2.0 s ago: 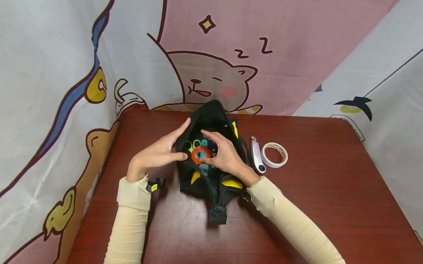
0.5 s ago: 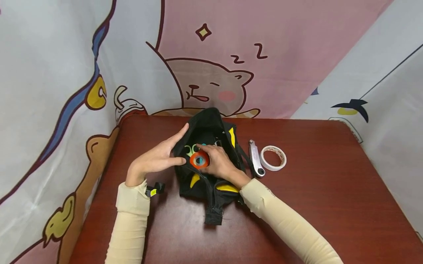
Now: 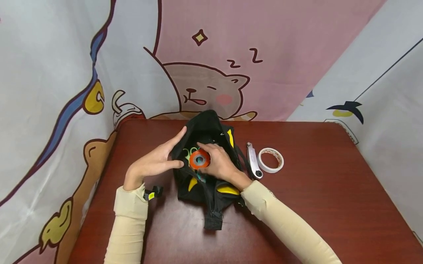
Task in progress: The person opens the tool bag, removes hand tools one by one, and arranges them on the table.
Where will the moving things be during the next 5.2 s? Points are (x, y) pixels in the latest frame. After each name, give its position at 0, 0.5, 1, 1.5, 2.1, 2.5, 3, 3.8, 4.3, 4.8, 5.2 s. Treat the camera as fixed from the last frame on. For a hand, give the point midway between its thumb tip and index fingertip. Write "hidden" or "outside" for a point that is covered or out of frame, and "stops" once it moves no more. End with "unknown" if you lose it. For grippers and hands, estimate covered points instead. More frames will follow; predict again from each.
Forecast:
orange tape roll: (200, 160) (204, 154) (209, 149) (229, 143) (262, 144) (284, 145) (294, 152) (292, 159) stops
right hand: (202, 157) (207, 150) (214, 144) (235, 141) (268, 142) (290, 144) (300, 149) (297, 157) (295, 159) (296, 158) (296, 147)

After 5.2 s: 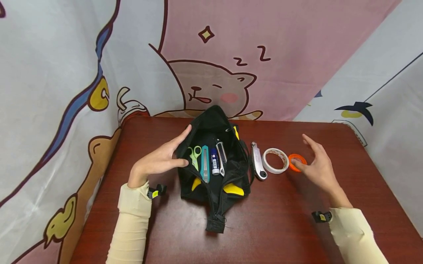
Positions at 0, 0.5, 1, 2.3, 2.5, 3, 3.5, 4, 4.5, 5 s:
blue and white glue stick: (214, 161) (214, 161) (214, 161) (214, 161) (214, 161) (215, 162) (214, 162) (211, 160) (212, 154) (222, 149)
right hand: (302, 149) (278, 139) (248, 137) (212, 155) (212, 157) (213, 159) (213, 160) (211, 158) (213, 152) (225, 148)

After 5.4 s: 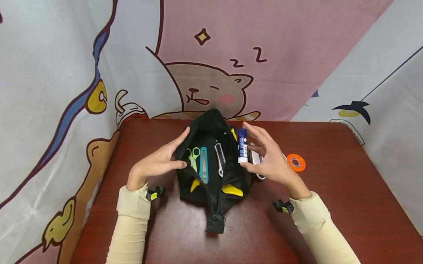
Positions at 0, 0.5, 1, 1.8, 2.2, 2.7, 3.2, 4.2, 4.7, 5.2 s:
blue and white glue stick: (243, 146) (272, 146) (294, 153) (313, 162) (313, 164) (311, 163) stops
right hand: (247, 145) (277, 145) (299, 152) (318, 161) (317, 162) (316, 162) (315, 162) (308, 138) (271, 132) (238, 133)

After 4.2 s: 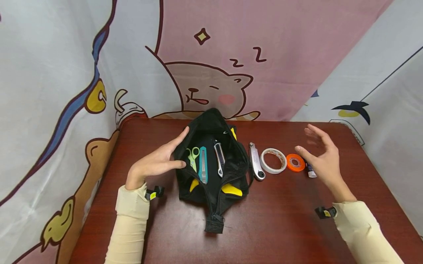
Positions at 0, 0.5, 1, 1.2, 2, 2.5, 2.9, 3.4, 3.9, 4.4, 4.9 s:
black and silver utility knife: (219, 158) (219, 158) (219, 158) (219, 158) (219, 158) (219, 158) (219, 158) (212, 155) (210, 155) (207, 155) (209, 151)
right hand: (308, 138) (270, 132) (238, 132) (227, 135) (208, 147) (211, 149) (214, 151) (213, 152) (211, 153) (208, 151) (210, 145)

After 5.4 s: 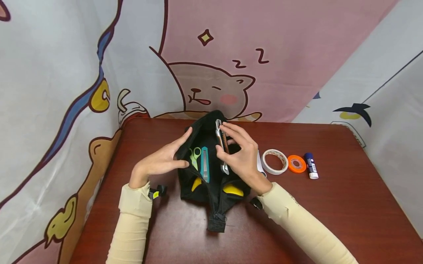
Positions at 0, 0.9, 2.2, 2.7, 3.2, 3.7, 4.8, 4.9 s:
black and silver utility knife: (223, 147) (283, 144) (327, 163) (323, 167) stops
right hand: (224, 136) (290, 131) (330, 154) (324, 159) (324, 158) (326, 149) (261, 128) (253, 128)

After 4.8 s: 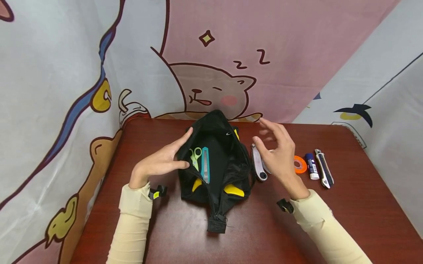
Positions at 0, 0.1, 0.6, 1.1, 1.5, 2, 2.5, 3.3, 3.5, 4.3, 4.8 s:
teal utility knife: (206, 165) (206, 165) (206, 165) (206, 165) (206, 165) (205, 163) (207, 163) (211, 160) (212, 159) (221, 149) (250, 145)
right hand: (262, 128) (254, 129) (214, 137) (206, 146) (205, 150) (204, 156) (207, 157) (210, 152) (211, 151) (221, 137) (251, 132)

